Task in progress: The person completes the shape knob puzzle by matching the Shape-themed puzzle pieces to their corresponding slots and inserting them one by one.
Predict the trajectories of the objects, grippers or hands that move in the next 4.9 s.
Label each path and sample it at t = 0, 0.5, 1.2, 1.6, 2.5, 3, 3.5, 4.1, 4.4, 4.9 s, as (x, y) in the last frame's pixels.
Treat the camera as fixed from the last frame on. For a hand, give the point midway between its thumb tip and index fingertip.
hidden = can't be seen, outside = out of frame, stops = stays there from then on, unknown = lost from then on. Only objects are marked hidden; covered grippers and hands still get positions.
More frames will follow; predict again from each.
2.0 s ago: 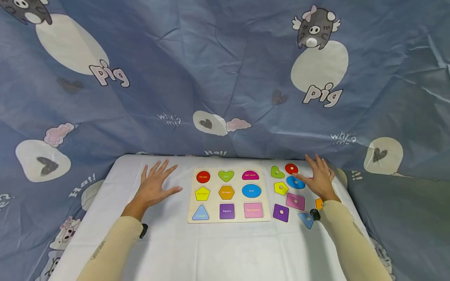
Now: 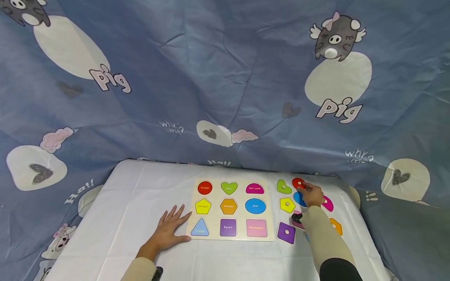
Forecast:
red circle puzzle piece: (299, 183) (298, 183) (298, 184) (298, 185) (281, 189) (267, 188) (250, 188) (231, 186) (222, 185) (209, 186)
right hand: (297, 185) (297, 186) (295, 184) (296, 184) (278, 188) (262, 187) (245, 185) (226, 184) (217, 184) (205, 185)

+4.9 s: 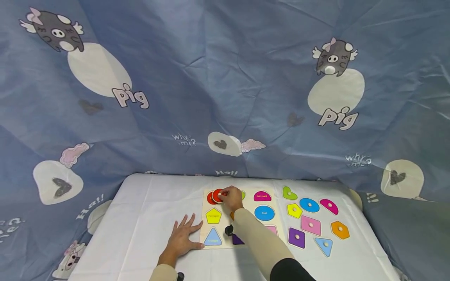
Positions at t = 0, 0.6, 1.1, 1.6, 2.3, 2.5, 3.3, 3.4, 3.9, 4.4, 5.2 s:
green heart puzzle piece: (289, 194) (289, 194) (289, 194) (289, 194) (289, 194) (289, 194) (290, 193) (290, 193) (289, 193) (288, 192) (276, 193)
right hand: (215, 195) (210, 197) (209, 197) (222, 190) (254, 188) (262, 188) (282, 190) (283, 191) (284, 194) (284, 193) (273, 193)

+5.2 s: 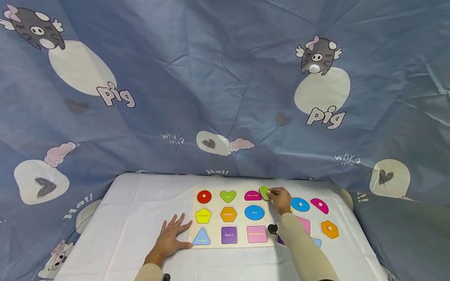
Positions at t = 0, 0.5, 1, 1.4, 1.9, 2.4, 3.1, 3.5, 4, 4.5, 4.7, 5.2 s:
green heart puzzle piece: (266, 193) (256, 195) (244, 195) (237, 196) (231, 197) stops
right hand: (264, 192) (254, 193) (242, 194) (235, 194) (228, 196) (223, 195) (223, 195) (222, 195) (230, 195) (250, 192) (258, 192) (277, 192)

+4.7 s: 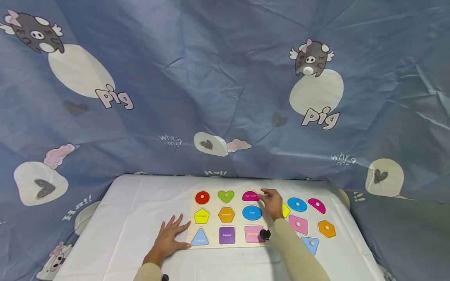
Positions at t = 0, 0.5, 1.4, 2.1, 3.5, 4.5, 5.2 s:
magenta semicircle puzzle piece: (316, 205) (316, 205) (317, 204) (316, 204) (288, 198) (265, 196) (255, 195)
right hand: (255, 192) (275, 192) (310, 202) (314, 205) (286, 198) (261, 196) (252, 194)

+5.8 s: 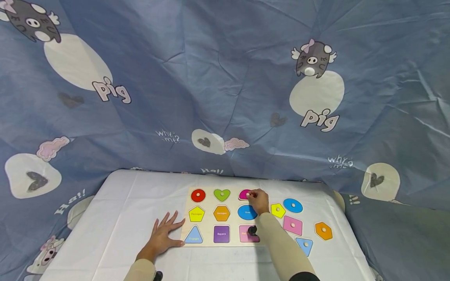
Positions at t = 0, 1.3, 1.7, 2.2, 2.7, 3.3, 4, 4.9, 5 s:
right hand: (243, 194) (243, 195) (251, 198) (260, 201) (273, 207) (285, 216) (280, 212) (273, 208) (274, 207)

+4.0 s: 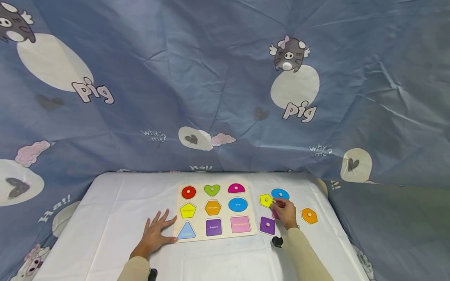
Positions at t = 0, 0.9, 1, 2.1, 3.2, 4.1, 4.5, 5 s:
yellow pentagon puzzle piece: (266, 201) (266, 200) (266, 199) (246, 201) (216, 205) (198, 210) (191, 209) (187, 209)
right hand: (269, 202) (262, 198) (262, 198) (243, 199) (212, 203) (194, 209) (186, 209) (183, 209)

